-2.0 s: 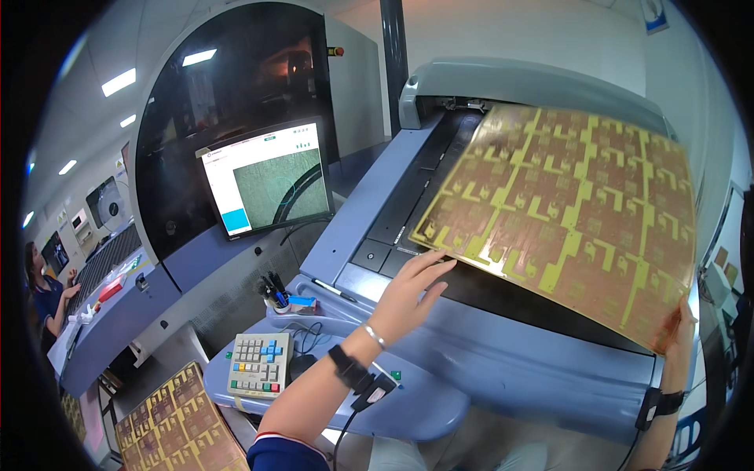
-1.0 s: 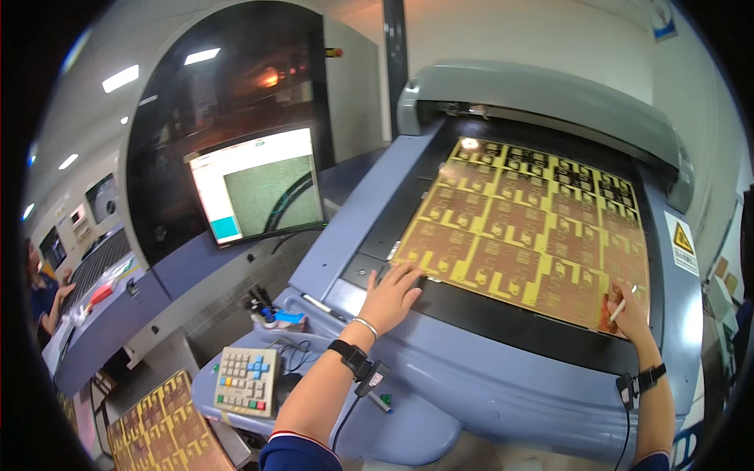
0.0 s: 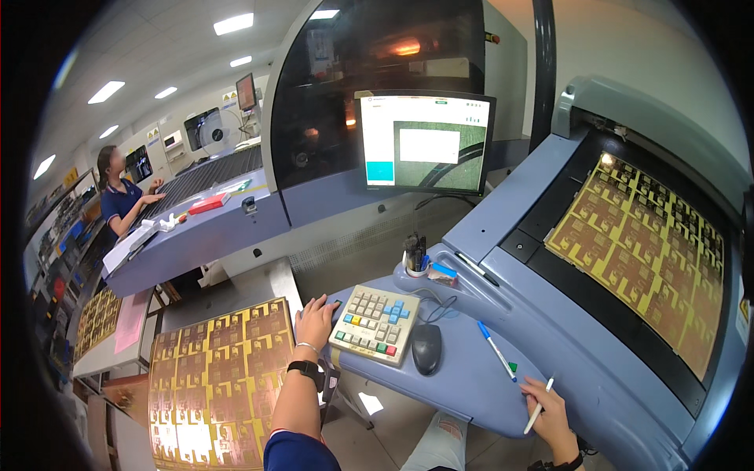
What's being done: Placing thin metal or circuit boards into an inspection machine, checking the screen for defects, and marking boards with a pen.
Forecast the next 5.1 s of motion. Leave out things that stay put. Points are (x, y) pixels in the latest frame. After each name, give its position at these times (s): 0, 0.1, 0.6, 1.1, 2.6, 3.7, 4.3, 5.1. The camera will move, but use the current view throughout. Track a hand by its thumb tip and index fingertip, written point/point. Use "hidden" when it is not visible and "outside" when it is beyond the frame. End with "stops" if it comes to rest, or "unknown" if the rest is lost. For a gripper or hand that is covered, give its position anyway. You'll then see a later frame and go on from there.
white pen-shaped tool: (538, 406) (534, 400) (547, 398) (629, 304) hidden (701, 366) (656, 391) (588, 394)
left hand: (329, 306)/(336, 305) (330, 307)/(336, 304) (333, 309)/(335, 303) (327, 308)/(326, 296) (645, 357)/(675, 329) (596, 282)/(601, 264) (402, 281)/(405, 268) (331, 308)/(333, 304)
right hand: (530, 398)/(525, 386) (525, 394)/(520, 383) (539, 389)/(536, 376) (620, 309)/(629, 282) unknown

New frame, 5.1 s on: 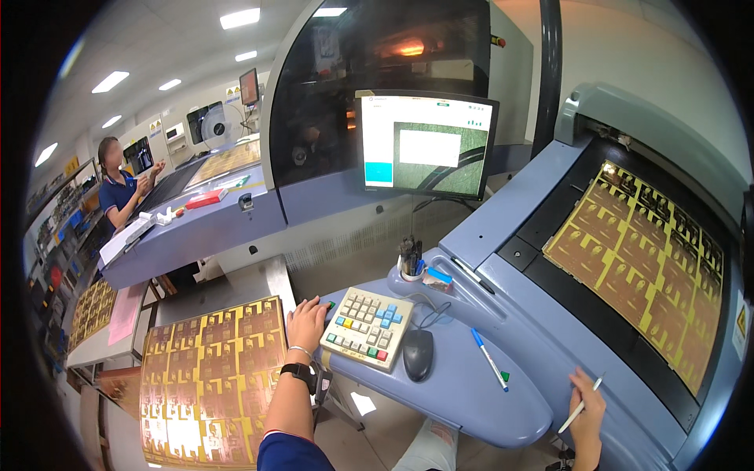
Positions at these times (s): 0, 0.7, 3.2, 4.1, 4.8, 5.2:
copper and yellow circuit panel: (212, 379) (212, 379) (642, 231) (661, 278) (667, 270) (659, 264)
white pen-shaped tool: (580, 406) (652, 347) hidden hidden (717, 375) (700, 355)
left hand: (323, 309)/(326, 305) (270, 344)/(266, 326) (541, 279)/(529, 227) (600, 286)/(614, 288) (628, 311)/(623, 327) (573, 288)/(579, 271)
right hand: (577, 392)/(573, 379) (645, 345)/(653, 321) unknown

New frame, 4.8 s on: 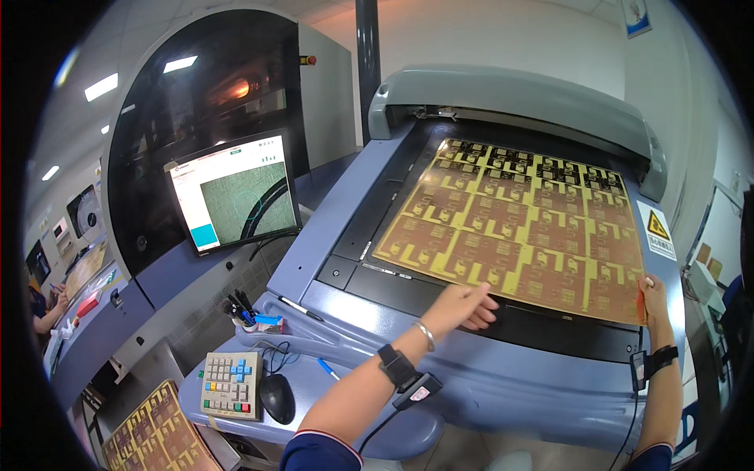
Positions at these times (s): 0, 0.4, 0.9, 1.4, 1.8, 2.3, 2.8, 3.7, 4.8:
copper and yellow circuit panel: (524, 221) (512, 219) (491, 224) (491, 224) (491, 224) (491, 224) (501, 217) (623, 126) (502, 217)
white pen-shaped tool: (652, 286) (616, 279) (568, 352) (459, 415) (447, 418) (468, 388) (497, 285) (694, 197) (659, 315)
left hand: (485, 282)/(491, 298) (417, 281)/(418, 262) (303, 328)/(306, 309) (195, 374)/(204, 370) (201, 375)/(210, 374) (203, 376)/(209, 372) (199, 377)/(200, 370) (333, 331)/(350, 307) (431, 270)/(431, 250)
right hand: (639, 277)/(637, 281) (612, 276)/(613, 261) (555, 347)/(549, 324) (441, 409)/(435, 395) (432, 411)/(422, 397) (456, 381)/(446, 366) (490, 293)/(488, 265) (687, 148)/(685, 137) (648, 296)/(644, 286)

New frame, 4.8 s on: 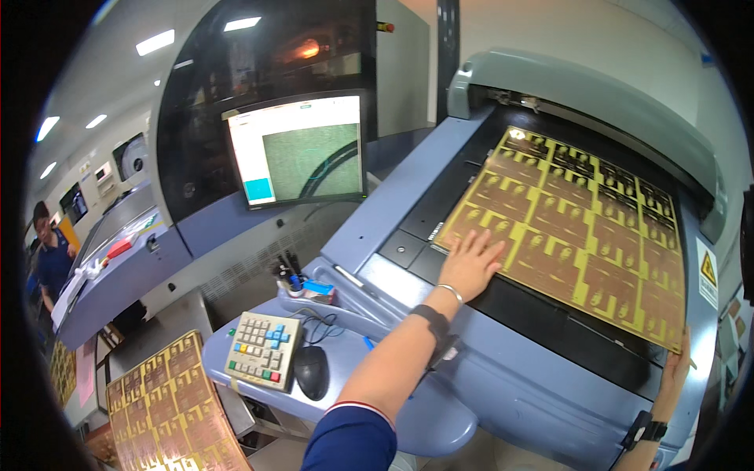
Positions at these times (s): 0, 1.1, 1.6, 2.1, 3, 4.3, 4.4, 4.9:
copper and yellow circuit panel: (577, 224) (592, 230) (565, 235) stops
white pen-shaped tool: (690, 361) (645, 356) (608, 425) (540, 426) (521, 426) stops
left hand: (497, 264)/(500, 243) (293, 330)/(299, 306) (228, 335)/(235, 332) (235, 335)/(239, 330) stops
right hand: (686, 339)/(685, 328) (642, 348)/(652, 329) (612, 399)/(620, 379) (542, 405)/(539, 389) (525, 409)/(520, 404) stops

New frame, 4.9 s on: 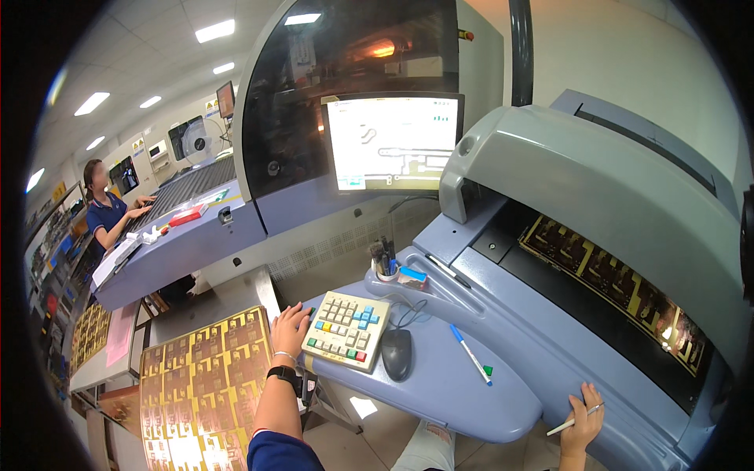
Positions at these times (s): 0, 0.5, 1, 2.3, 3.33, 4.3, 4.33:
white pen-shaped tool: (573, 422) (572, 420) (573, 425) (590, 467) (623, 455) (532, 410) (519, 411)
right hand: (577, 404)/(574, 401) (577, 404)/(574, 400) (579, 406)/(578, 400) (575, 463)/(572, 458) (614, 431)/(620, 425) (554, 453)/(557, 452) (558, 452)/(560, 450)

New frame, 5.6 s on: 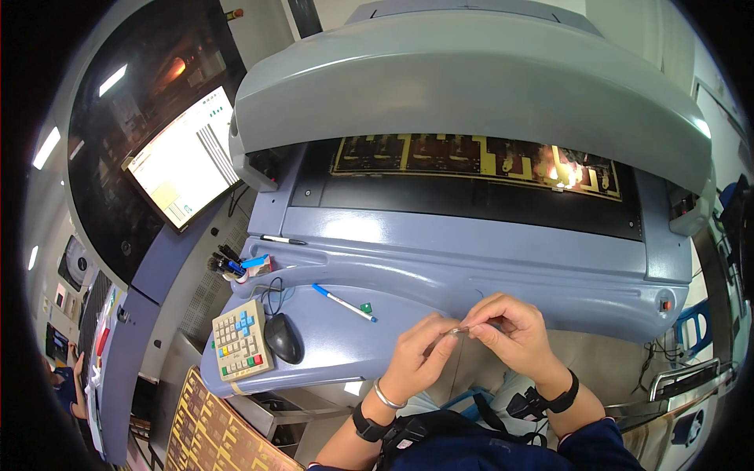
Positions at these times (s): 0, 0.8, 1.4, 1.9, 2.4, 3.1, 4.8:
copper and yellow circuit panel: (481, 159) (481, 159) (481, 159) (481, 159) (481, 159) (481, 159) (468, 168)
white pen-shaped tool: (454, 333) (457, 334) (464, 341) (464, 342) (469, 353) (484, 311) (606, 181)
left hand: (457, 336)/(461, 328) (456, 338)/(467, 327) (459, 339)/(482, 350) (459, 339)/(482, 352) (474, 339)/(501, 351) (483, 318)/(489, 322) (484, 214)/(490, 191)
right hand: (474, 328)/(471, 322) (475, 328)/(473, 323) (480, 327)/(476, 327) (481, 331)/(480, 331) (486, 339)/(474, 331) (487, 303)/(484, 307) (589, 169)/(590, 167)

